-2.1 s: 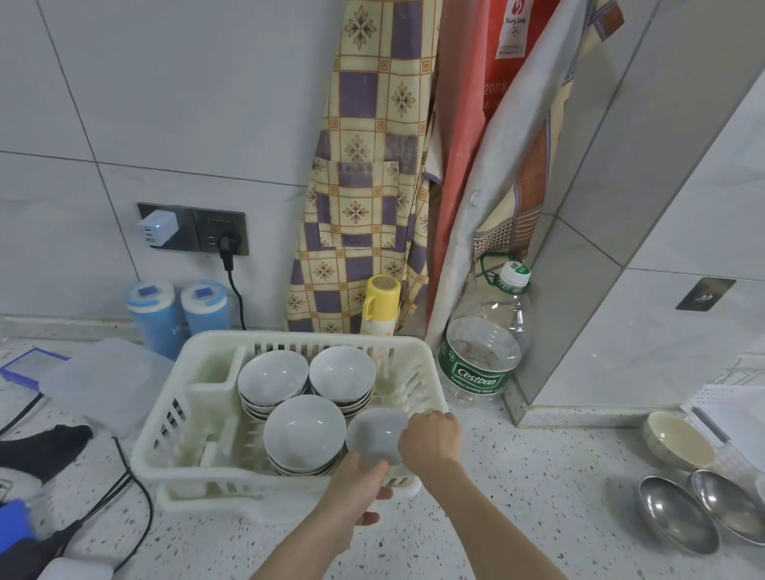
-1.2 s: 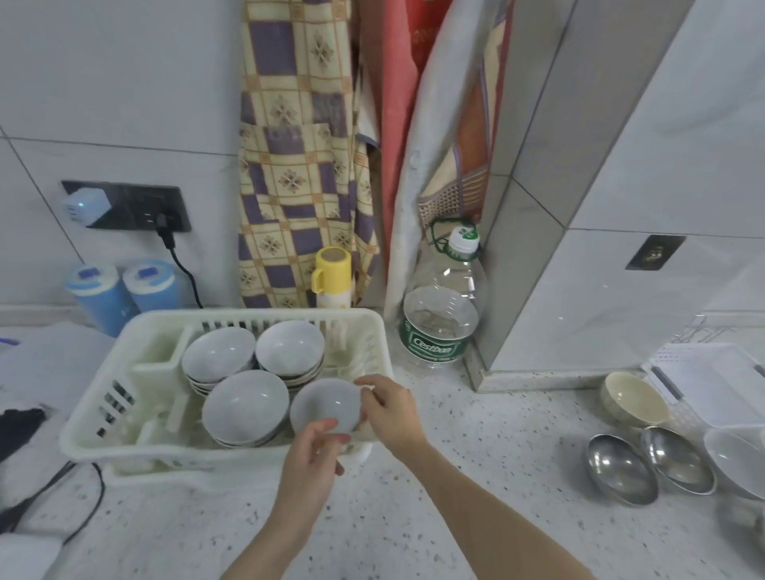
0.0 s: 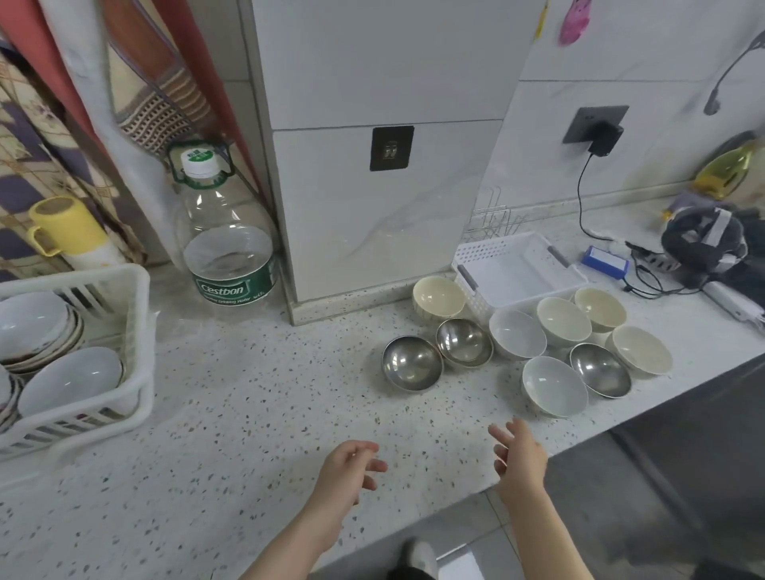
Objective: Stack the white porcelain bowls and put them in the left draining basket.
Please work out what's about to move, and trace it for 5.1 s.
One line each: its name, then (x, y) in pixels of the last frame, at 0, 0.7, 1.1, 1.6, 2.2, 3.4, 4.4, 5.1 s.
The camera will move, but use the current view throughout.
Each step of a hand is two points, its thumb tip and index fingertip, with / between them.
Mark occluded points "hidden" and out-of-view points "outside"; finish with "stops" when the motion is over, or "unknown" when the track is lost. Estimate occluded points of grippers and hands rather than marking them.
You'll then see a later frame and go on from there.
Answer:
white porcelain bowl: (555, 386) (562, 384) (539, 361) (489, 346) (442, 356) (14, 552) outside outside
white porcelain bowl: (518, 332) (518, 332) (518, 332) (518, 332) (533, 341) (235, 419) (94, 311) (43, 343)
left hand: (366, 451)/(378, 447) (511, 395)/(509, 396) (523, 387)/(514, 374) (471, 377)/(471, 368) (427, 390)/(428, 384) outside/(42, 568) outside outside
right hand: (511, 425)/(503, 424) (558, 419)/(553, 415) (543, 398)/(532, 392) (535, 348)/(530, 358) (546, 364)/(534, 370) (266, 451)/(261, 450) (132, 333)/(114, 328) (93, 342)/(95, 345)

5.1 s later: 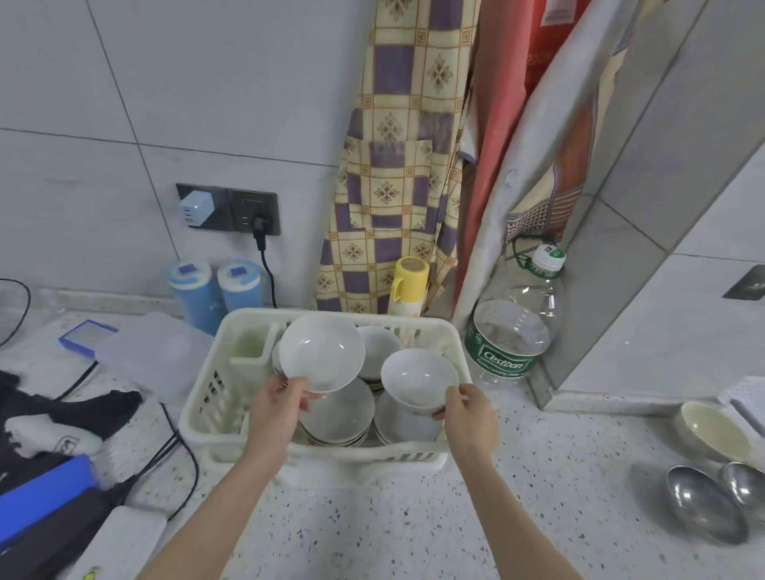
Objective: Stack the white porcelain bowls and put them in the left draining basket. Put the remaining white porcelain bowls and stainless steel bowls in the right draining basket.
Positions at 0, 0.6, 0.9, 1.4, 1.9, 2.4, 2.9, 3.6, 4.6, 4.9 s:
white porcelain bowl: (322, 353) (306, 348) (312, 353) (321, 358) (404, 378) (424, 390) (413, 405) (433, 405) hidden hidden
white porcelain bowl: (420, 380) (416, 398) (410, 406) (406, 410) (414, 428) (414, 428) hidden hidden hidden hidden
left hand: (301, 378)/(308, 377) (289, 372)/(301, 373) (293, 376)/(305, 380) (298, 378)/(310, 384) (373, 387)/(382, 406) (403, 392)/(400, 384) (389, 405)/(389, 393) (439, 414)/(445, 422) outside (749, 446)/(757, 453)
right hand: (453, 390)/(445, 392) (455, 399)/(448, 418) (450, 403)/(449, 421) (445, 402)/(444, 415) (459, 382)/(438, 394) (457, 408)/(453, 414) (445, 409)/(443, 409) (526, 448)/(513, 445) outside outside

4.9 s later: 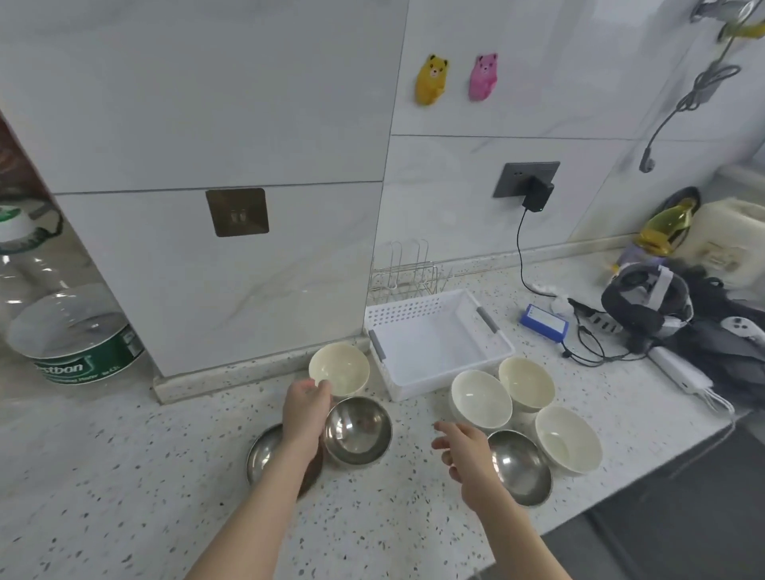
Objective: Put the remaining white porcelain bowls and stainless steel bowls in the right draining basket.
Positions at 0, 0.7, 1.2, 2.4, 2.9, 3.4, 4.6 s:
cream patterned porcelain bowl: (339, 370) (336, 366) (360, 350) (411, 331) (401, 342) (389, 347) (383, 338)
cream patterned porcelain bowl: (527, 384) (527, 384) (518, 382) (530, 347) (474, 323) (447, 321) (452, 324)
left hand: (325, 385)/(327, 391) (318, 386)/(313, 380) (356, 377)/(353, 367) (416, 352)/(418, 347) (403, 346)/(401, 348) (395, 346)/(391, 344) (429, 340)/(380, 318)
right hand: (440, 429)/(434, 428) (470, 386)/(462, 388) (537, 355)/(533, 347) (560, 350)/(558, 355) (498, 328)/(505, 338) (468, 327)/(478, 334) (471, 329)/(480, 337)

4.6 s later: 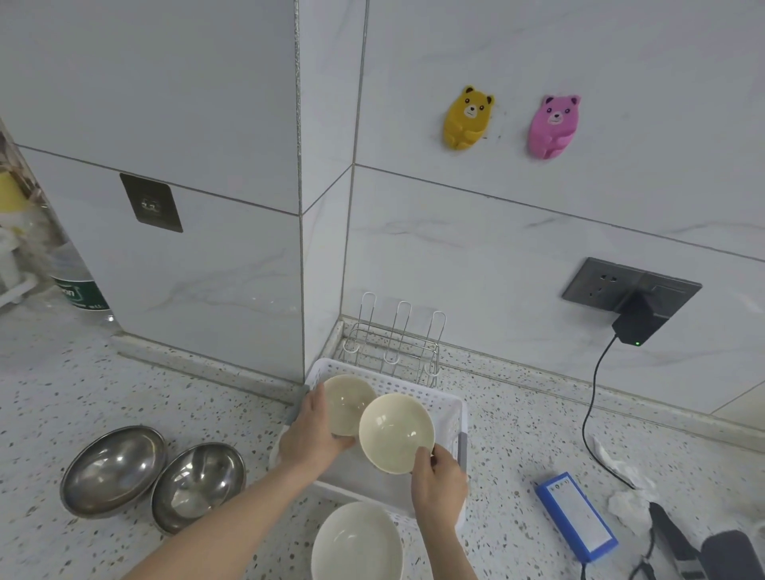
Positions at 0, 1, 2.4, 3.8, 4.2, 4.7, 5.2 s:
cream patterned porcelain bowl: (396, 433) (373, 401) (347, 399) stops
off-white porcelain bowl: (357, 545) (357, 545) (357, 545) (359, 554) (360, 558) (382, 513) (417, 446)
off-white porcelain bowl with ring mark: hidden hidden hidden outside outside outside (532, 522)
left hand: (362, 435)/(324, 378) (324, 429)/(312, 395) (325, 424)/(314, 396) (318, 567)/(320, 579) (318, 558)/(315, 576) (340, 519)/(349, 535) (386, 460)/(393, 471)
right hand: (424, 455)/(421, 473) (400, 420)/(392, 434) (376, 401)/(378, 411) outside outside outside (552, 575)/(541, 573)

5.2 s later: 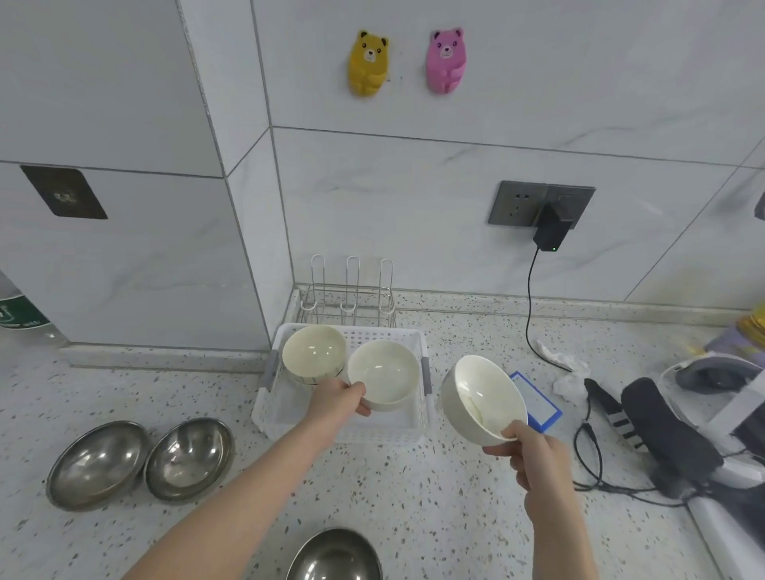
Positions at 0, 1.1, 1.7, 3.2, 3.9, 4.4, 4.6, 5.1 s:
off-white porcelain bowl: (384, 373) (371, 367) (368, 368) hidden hidden hidden hidden hidden
off-white porcelain bowl with ring mark: (483, 401) (415, 343) (403, 346) (389, 352) stops
left hand: (359, 391)/(367, 398) (365, 379)/(367, 381) (379, 385)/(369, 377) (363, 370)/(373, 371) (373, 370)/(373, 365) (363, 369)/(362, 365) (359, 370)/(360, 360) (196, 425)/(205, 425)
right hand: (506, 438)/(497, 438) (437, 361)/(441, 355) (429, 363)/(429, 359) (419, 362)/(422, 358) (414, 358)/(421, 351) (423, 359)/(428, 351) (429, 360)/(428, 355) (355, 376)/(342, 364)

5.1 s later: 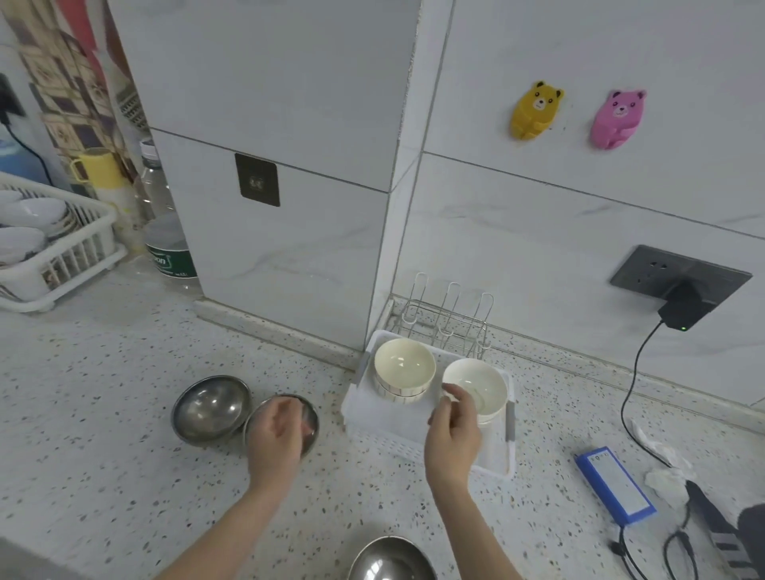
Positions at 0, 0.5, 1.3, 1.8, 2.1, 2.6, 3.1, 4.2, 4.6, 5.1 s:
stainless steel bowl: (212, 409) (212, 409) (214, 386) (307, 361) (343, 371) (371, 391) (381, 403) (387, 405) (385, 409) (388, 412)
stainless steel bowl: (296, 421) (296, 421) (279, 422) (437, 391) (457, 430) (471, 441) (462, 441) (484, 446) stops
left hand: (298, 401)/(304, 404) (178, 420)/(157, 413) (189, 403)/(187, 389) (283, 371)/(279, 360) (321, 381)/(319, 370) (348, 390)/(346, 393) (357, 396)/(360, 401) (364, 387)/(363, 403) (361, 387)/(361, 393) (371, 397)/(374, 408)
right hand: (447, 401)/(438, 386) (302, 436)/(326, 427) (296, 451)/(316, 432) (475, 416)/(483, 402) (507, 422)/(500, 443) (511, 432)/(507, 428) (495, 427)/(497, 424) (411, 399)/(415, 398) (403, 409)/(416, 410) (391, 413)/(400, 415)

